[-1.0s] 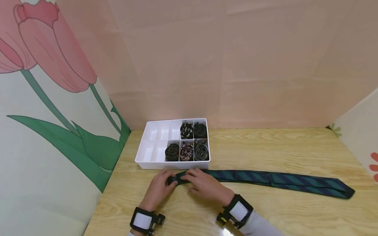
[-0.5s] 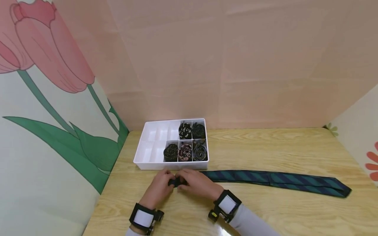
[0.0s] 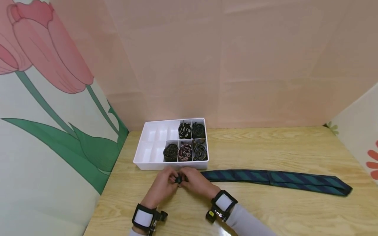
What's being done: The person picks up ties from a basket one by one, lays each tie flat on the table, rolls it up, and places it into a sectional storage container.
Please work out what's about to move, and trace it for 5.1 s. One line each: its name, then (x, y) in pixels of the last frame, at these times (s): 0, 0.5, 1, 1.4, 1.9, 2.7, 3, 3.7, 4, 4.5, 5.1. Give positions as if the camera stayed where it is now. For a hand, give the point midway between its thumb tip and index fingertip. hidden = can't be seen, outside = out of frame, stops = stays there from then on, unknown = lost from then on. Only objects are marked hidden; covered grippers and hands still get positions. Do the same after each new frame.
green and navy striped tie: (261, 177) (261, 177) (261, 178) (262, 178) (263, 180) (261, 182) (261, 182) (259, 184) (259, 184) (258, 186) (255, 187)
left hand: (187, 181) (190, 183) (196, 183) (200, 184) (202, 185) (205, 188) (207, 188) (211, 189) (214, 190) stops
right hand: (188, 181) (193, 182) (197, 184) (200, 185) (205, 186) (207, 188) (209, 187) (211, 189) (213, 189) stops

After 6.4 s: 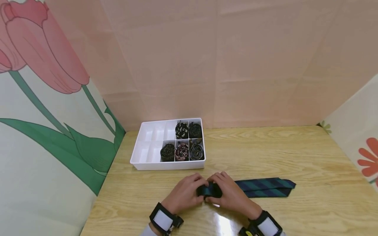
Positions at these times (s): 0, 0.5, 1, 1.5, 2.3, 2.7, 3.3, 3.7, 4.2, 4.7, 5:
green and navy striped tie: (248, 188) (248, 188) (247, 188) (245, 188) (216, 191) (215, 192) (216, 193) (217, 191) (218, 193) stops
left hand: (217, 191) (219, 190) (218, 191) (220, 191) (223, 192) (223, 193) (223, 194) (224, 191) (227, 193) stops
right hand: (217, 191) (219, 191) (218, 192) (220, 192) (223, 192) (221, 193) (224, 193) (224, 192) (226, 193) stops

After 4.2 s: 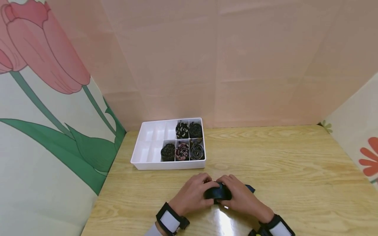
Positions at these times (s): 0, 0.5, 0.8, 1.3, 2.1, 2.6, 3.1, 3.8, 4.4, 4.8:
green and navy striped tie: (219, 192) (219, 192) (220, 193) (220, 193) (220, 194) (219, 191) (216, 188) (213, 186) (211, 184) (198, 162)
left hand: (227, 193) (228, 193) (228, 194) (228, 193) (229, 194) (226, 183) (225, 178) (224, 185) (223, 185) (210, 161)
right hand: (226, 193) (226, 192) (227, 193) (228, 194) (229, 194) (232, 194) (228, 189) (225, 187) (225, 183) (220, 163)

